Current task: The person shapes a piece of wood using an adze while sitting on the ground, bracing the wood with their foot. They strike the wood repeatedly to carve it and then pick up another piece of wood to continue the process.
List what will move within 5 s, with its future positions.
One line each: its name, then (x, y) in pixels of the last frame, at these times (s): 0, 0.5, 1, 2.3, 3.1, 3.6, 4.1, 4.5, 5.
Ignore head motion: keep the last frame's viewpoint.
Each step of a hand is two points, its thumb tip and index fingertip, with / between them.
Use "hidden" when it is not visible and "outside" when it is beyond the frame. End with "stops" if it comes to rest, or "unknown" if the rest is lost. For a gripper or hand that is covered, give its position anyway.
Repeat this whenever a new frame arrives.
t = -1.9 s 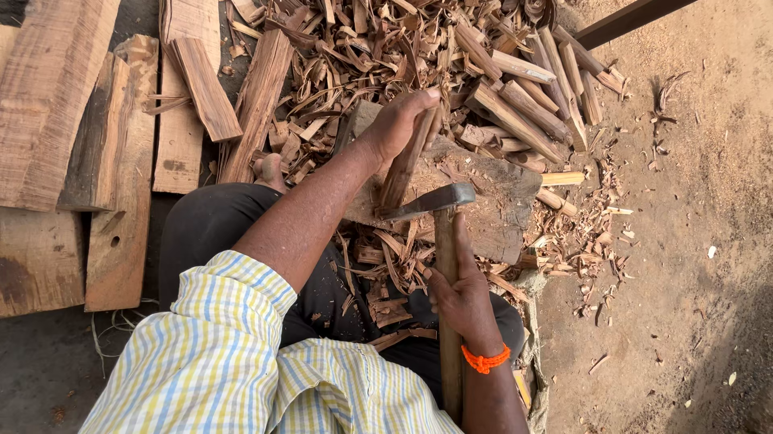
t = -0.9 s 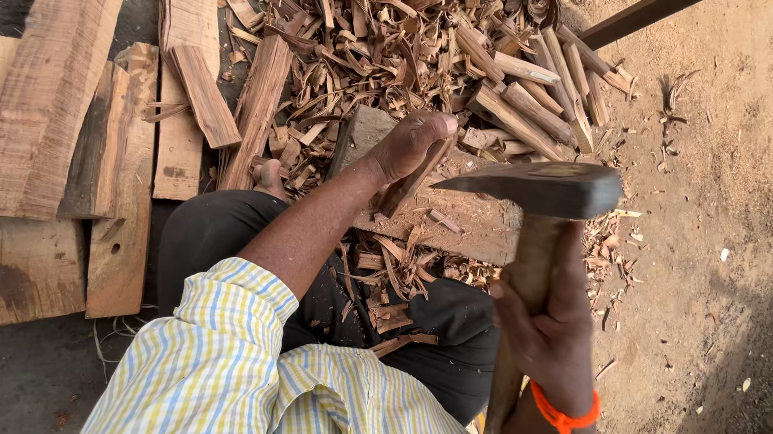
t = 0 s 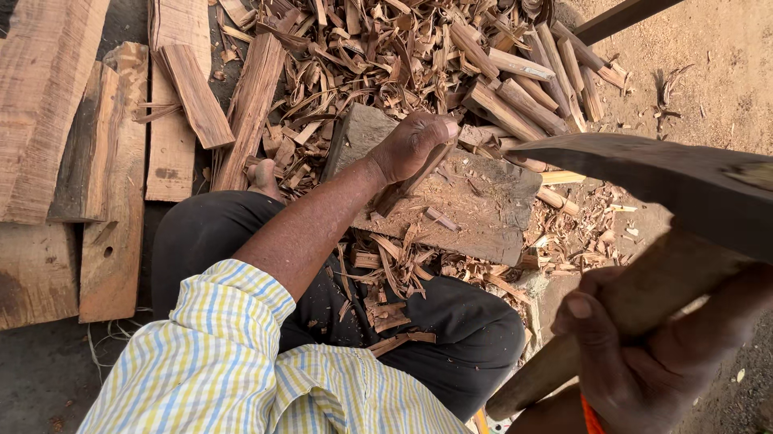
adze with wooden handle: (664, 275) (441, 245) (438, 240) (451, 236) (480, 220) (517, 226) (507, 237) (454, 244) (583, 264)
short reddish-brown carved wood piece: (414, 175) (414, 169) (418, 170) (401, 158) (409, 162) (411, 163) (407, 161) (404, 153) (405, 166)
left hand: (446, 128)/(445, 154) (438, 109)/(441, 139) (438, 115)/(444, 141) (420, 80)/(431, 117) (437, 117)/(434, 144) (442, 118)/(436, 144) (431, 104)/(432, 134) (421, 83)/(430, 114) (432, 109)/(434, 140)
right hand: (557, 293)/(676, 233) (430, 280)/(453, 219) (431, 276)/(452, 212) (441, 274)/(470, 212) (472, 262)/(526, 195) (483, 266)/(548, 196) (475, 275)/(537, 212) (442, 278)/(467, 219) (531, 299)/(647, 242)

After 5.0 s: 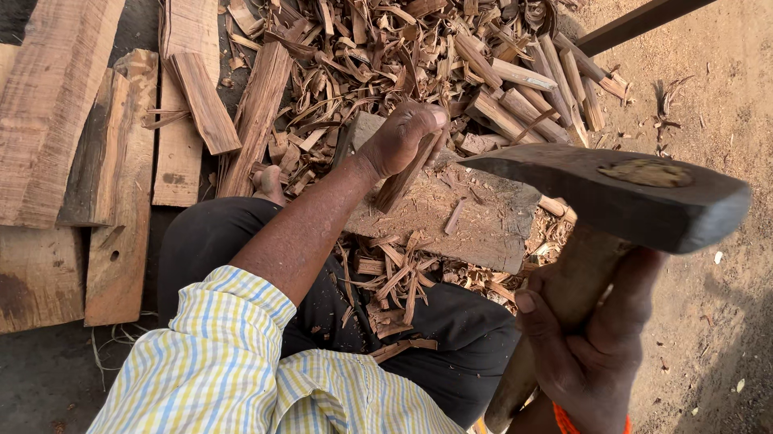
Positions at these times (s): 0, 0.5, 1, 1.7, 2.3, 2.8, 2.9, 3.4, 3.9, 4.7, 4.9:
adze with wooden handle: (586, 271) (461, 214) (448, 228) (503, 231) (428, 228) (457, 233) (424, 230) (561, 252) (520, 229) (514, 232) (626, 261)
left hand: (436, 113)/(437, 144) (435, 114)/(435, 141) (443, 116)/(442, 141) (430, 109)/(428, 138) (420, 101)/(426, 133) (427, 101)/(433, 117) (425, 100)/(432, 116) (427, 104)/(426, 140) (432, 111)/(433, 137) (441, 113)/(440, 144) (441, 116)/(443, 146)
right hand: (534, 305)/(650, 251) (448, 261)/(477, 187) (439, 255)/(473, 187) (475, 277)/(529, 206) (425, 271)/(435, 200) (440, 269)/(479, 201) (423, 262)/(434, 201) (502, 285)/(573, 205) (485, 270)/(553, 194) (483, 272)/(541, 199) (545, 292)/(692, 237)

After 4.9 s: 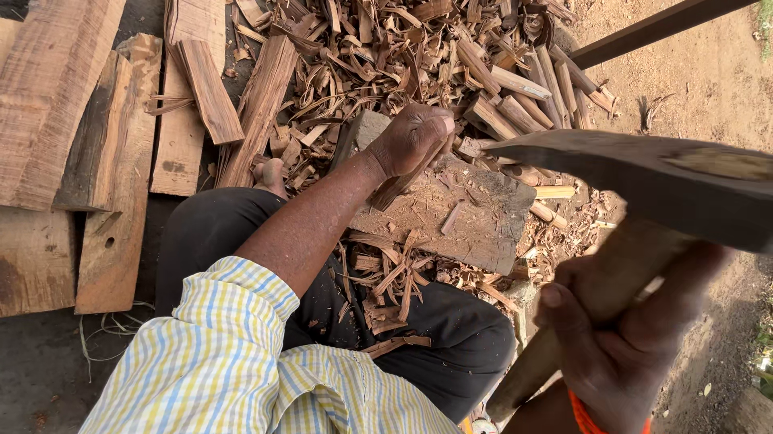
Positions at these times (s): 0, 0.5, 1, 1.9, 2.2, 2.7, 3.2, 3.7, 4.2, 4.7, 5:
adze with wooden handle: (628, 263) (484, 238) (464, 235) (429, 229) (480, 245) (563, 260) (507, 249) (538, 243) (532, 234) (487, 241) (458, 225)
short reddish-brown carved wood piece: (408, 174) (408, 161) (405, 163) (393, 185) (397, 181) (403, 161) (408, 162) (408, 168) stops
left hand: (447, 121)/(447, 150) (430, 101)/(435, 131) (431, 100)/(432, 129) (432, 102)/(427, 123) (431, 97)/(422, 121) (428, 96)/(429, 128) (427, 103)/(434, 130) (434, 118)/(431, 145) (432, 117)/(431, 145) (441, 116)/(436, 147) (438, 119)/(436, 148)
right hand: (549, 292)/(691, 241) (464, 276)/(509, 212) (449, 273)/(482, 211) (422, 265)/(443, 201) (459, 282)/(500, 223) (496, 285)/(560, 221) (472, 291)/(525, 226) (506, 282)/(575, 222) (499, 271)/(566, 211) (466, 278)/(509, 214) (443, 269)/(480, 201)

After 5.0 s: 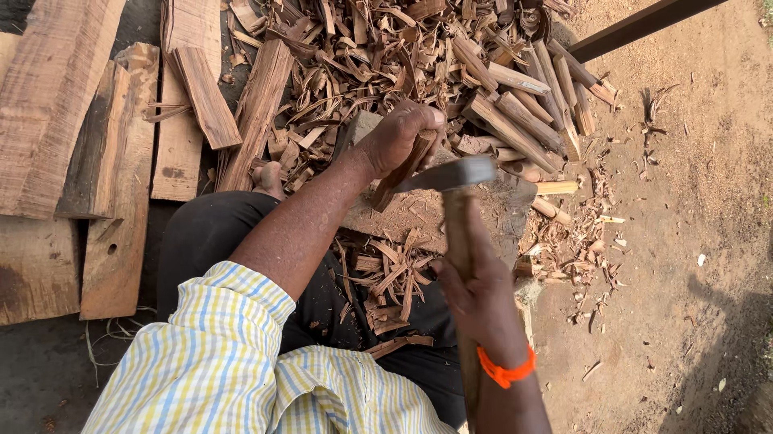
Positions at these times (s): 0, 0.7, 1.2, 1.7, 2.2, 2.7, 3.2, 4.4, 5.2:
adze with wooden handle: (457, 223) (450, 224) (461, 246) (472, 244) (453, 233) (444, 240) (451, 226) (449, 220) (449, 270)
short reddish-brown carved wood piece: (405, 168) (406, 171) (412, 175) (415, 167) (403, 165) (405, 155) (411, 139) (352, 329) (419, 210)
left hand: (436, 117)/(434, 146) (437, 117)/(429, 142) (452, 125)/(436, 150) (445, 104)/(446, 129) (427, 101)/(427, 126) (425, 85)/(430, 106) (422, 92)/(404, 89) (320, 399)/(356, 317) (406, 157)/(436, 186)
right hand: (442, 267)/(479, 199) (439, 262)/(469, 198) (445, 281)/(477, 221) (451, 281)/(477, 220) (445, 271)/(472, 207) (434, 279)/(458, 222) (434, 261)/(472, 205) (436, 254)/(471, 206) (430, 299)/(468, 254)

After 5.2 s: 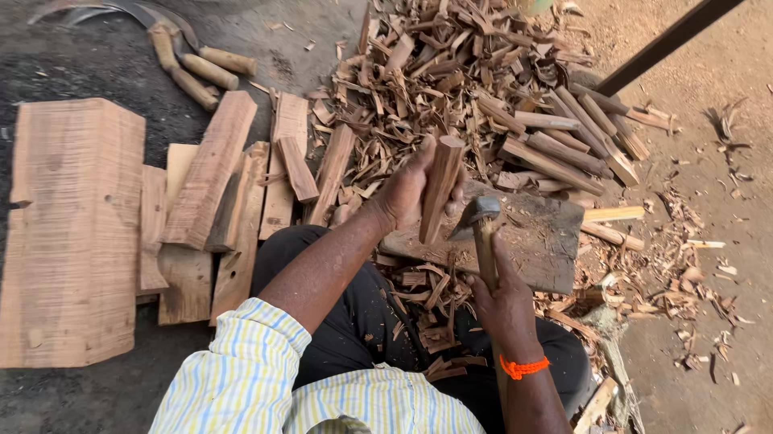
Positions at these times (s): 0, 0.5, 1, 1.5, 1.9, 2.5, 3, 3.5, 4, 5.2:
adze with wooden handle: (484, 250) (482, 246) (516, 203) (481, 202) (514, 210) (469, 205) (468, 212) (472, 213) (462, 223) (488, 212)
short reddish-brown carved wood piece: (441, 187) (433, 185) (435, 174) stops
left hand: (421, 142)/(456, 169) (441, 141)/(452, 166) (447, 144)/(452, 158) (449, 146)/(457, 161) (445, 141)/(453, 154) (442, 132)/(448, 149) (440, 135)/(450, 149) (438, 133)/(449, 150) (435, 132)/(445, 146) (442, 137)/(451, 153)
right hand: (471, 278)/(499, 233) (471, 280)/(492, 224) (491, 235)/(536, 164) (475, 234)/(505, 165) (487, 238)/(534, 167) (464, 239)/(483, 173) (459, 244)/(475, 180) (461, 246)/(480, 185) (457, 255)/(469, 196) (475, 248)/(499, 184)

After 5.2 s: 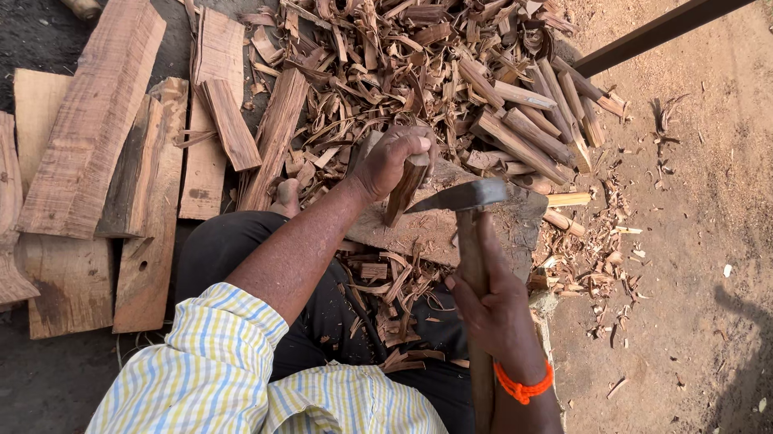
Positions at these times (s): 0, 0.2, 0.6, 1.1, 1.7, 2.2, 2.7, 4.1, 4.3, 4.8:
adze with wooden handle: (470, 244) (536, 255) (505, 253) (552, 259) (553, 266) (528, 261) (508, 253) (475, 247) (435, 252) (479, 246)
left hand: (423, 143)/(429, 162) (421, 147)/(419, 163) (427, 145)/(422, 163) (427, 148)/(425, 167) (424, 147)/(429, 164) (421, 144)/(421, 162) (419, 142)/(418, 161) (414, 134)/(419, 154) (414, 135)/(411, 151) (432, 149)/(422, 157)
right hand: (452, 281)/(485, 213) (498, 281)/(566, 211) (477, 287)/(525, 218) (505, 290)/(588, 219) (511, 295)/(600, 231) (490, 285)/(561, 219) (477, 280)/(540, 209) (452, 276)/(498, 210) (422, 281)/(447, 219) (471, 273)/(524, 207)

